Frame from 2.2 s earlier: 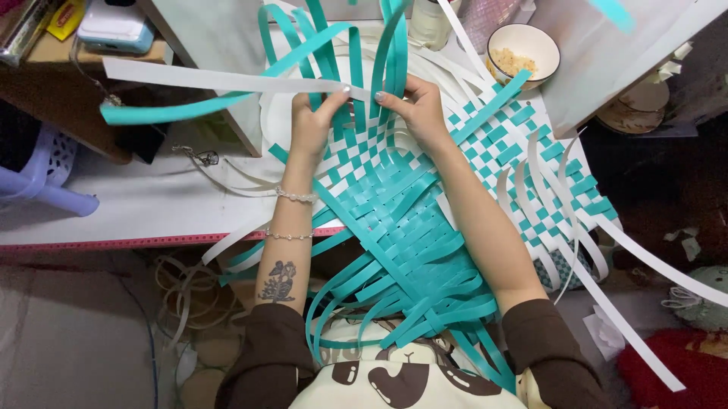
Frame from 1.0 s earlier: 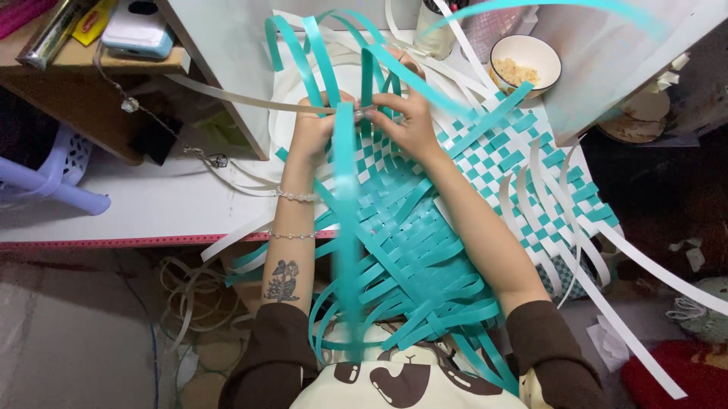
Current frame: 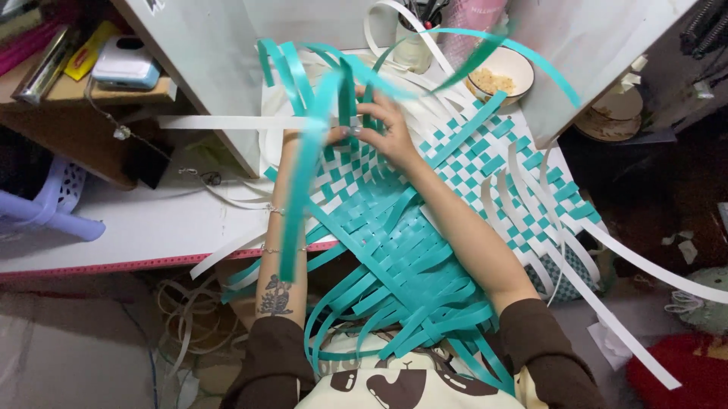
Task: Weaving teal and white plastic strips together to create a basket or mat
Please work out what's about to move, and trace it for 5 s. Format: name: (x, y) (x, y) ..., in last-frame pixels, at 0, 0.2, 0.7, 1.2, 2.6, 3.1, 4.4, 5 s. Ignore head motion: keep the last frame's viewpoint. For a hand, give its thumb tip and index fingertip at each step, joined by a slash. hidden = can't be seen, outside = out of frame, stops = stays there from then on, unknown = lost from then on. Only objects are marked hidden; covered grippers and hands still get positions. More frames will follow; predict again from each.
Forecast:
left hand: (361, 120)/(344, 115) (359, 129)/(347, 126) (313, 130)/(304, 112) (339, 146)/(347, 146) (297, 164)/(301, 155) (291, 183)/(301, 172) (308, 165)/(291, 145) (298, 171)/(295, 175)
right hand: (348, 128)/(350, 115) (345, 129)/(348, 116) (348, 114)/(360, 114) (350, 107)/(361, 117) (360, 125)/(358, 92) (349, 147)/(352, 133) (355, 142)/(356, 127) (349, 143)/(345, 100)

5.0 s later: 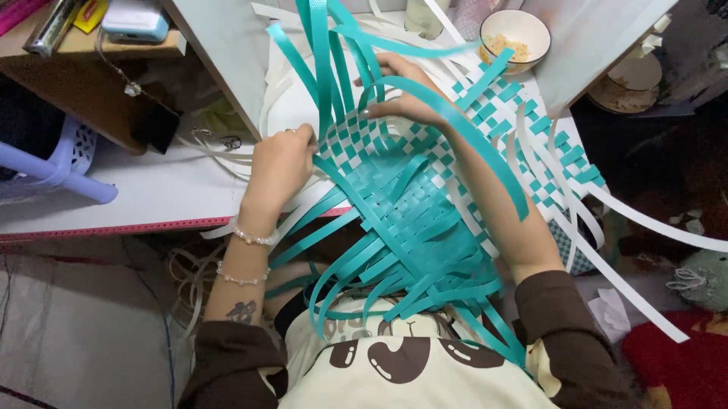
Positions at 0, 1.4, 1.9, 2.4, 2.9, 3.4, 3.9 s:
teal and white woven plastic strip basket: (416, 189) (421, 193) (421, 193) (415, 194) (411, 191) (399, 186) (406, 192)
left hand: (310, 143)/(307, 147) (319, 144)/(313, 156) (306, 157)/(298, 169) (278, 171)/(277, 179) (274, 180)/(275, 192) (270, 182)/(278, 183) (339, 123)/(300, 112)
right hand: (364, 113)/(360, 68) (340, 107)/(380, 62) (343, 107)/(375, 64) (330, 112)/(377, 56) (380, 104)/(378, 85) (338, 126)/(334, 95) (326, 115)/(335, 112)

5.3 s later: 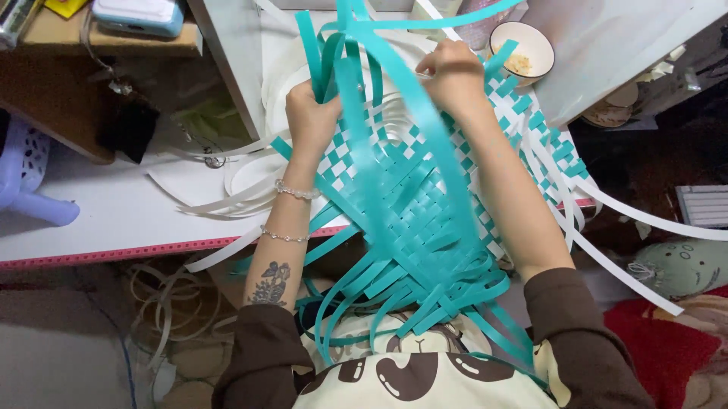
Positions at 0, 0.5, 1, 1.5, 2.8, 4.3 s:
left hand: (357, 85)/(325, 109) (358, 85)/(333, 107) (356, 85)/(331, 104) (351, 87)/(324, 105) (359, 91)/(351, 103) (361, 94)/(340, 110)
right hand: (432, 79)/(431, 76) (398, 50)/(396, 57) (383, 77)/(376, 67) (394, 80)/(388, 75) (381, 70)/(386, 72) (374, 83)/(374, 87)

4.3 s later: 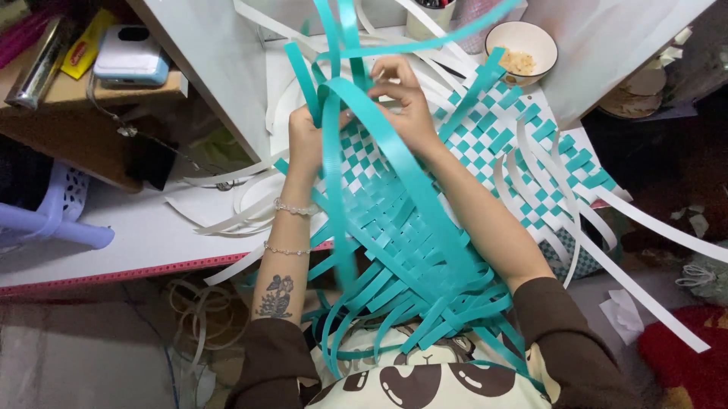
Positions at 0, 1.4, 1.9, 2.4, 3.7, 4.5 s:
left hand: (353, 111)/(334, 128) (352, 109)/(335, 98) (356, 114)/(340, 118) (347, 112)/(339, 98) (333, 101)/(295, 78) (330, 105)/(314, 95)
right hand: (360, 101)/(361, 104) (345, 91)/(354, 101) (354, 97)/(359, 92) (356, 105)/(368, 110) (341, 107)/(357, 114) (348, 102)/(366, 103)

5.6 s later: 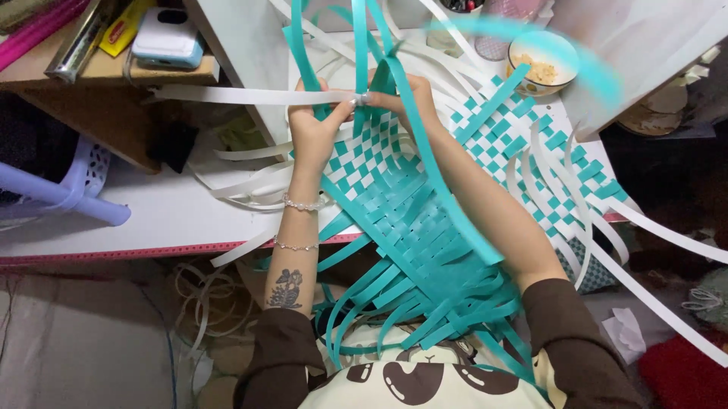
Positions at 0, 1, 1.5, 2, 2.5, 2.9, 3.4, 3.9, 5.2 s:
left hand: (351, 100)/(325, 78) (364, 98)/(360, 91) (340, 91)/(332, 106) (321, 96)/(311, 89) (335, 117)/(330, 91) (356, 136)/(335, 121) (369, 158)/(350, 145) (341, 110)/(346, 108) (287, 150)/(292, 139)

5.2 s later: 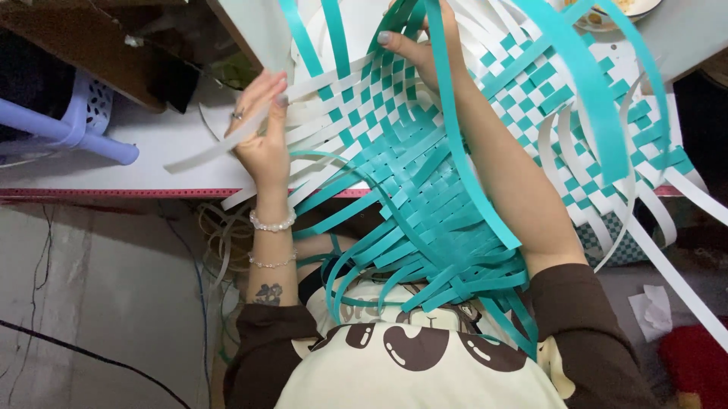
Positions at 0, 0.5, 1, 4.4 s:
teal and white woven plastic strip basket: (432, 155) (436, 152) (439, 151) (442, 186)
left hand: (280, 94)/(285, 82) (265, 96)/(274, 79) (216, 128)/(161, 141) unknown
right hand: (381, 36)/(395, 2) (389, 31)/outside (387, 29)/(397, 7) (495, 312)/(505, 322)

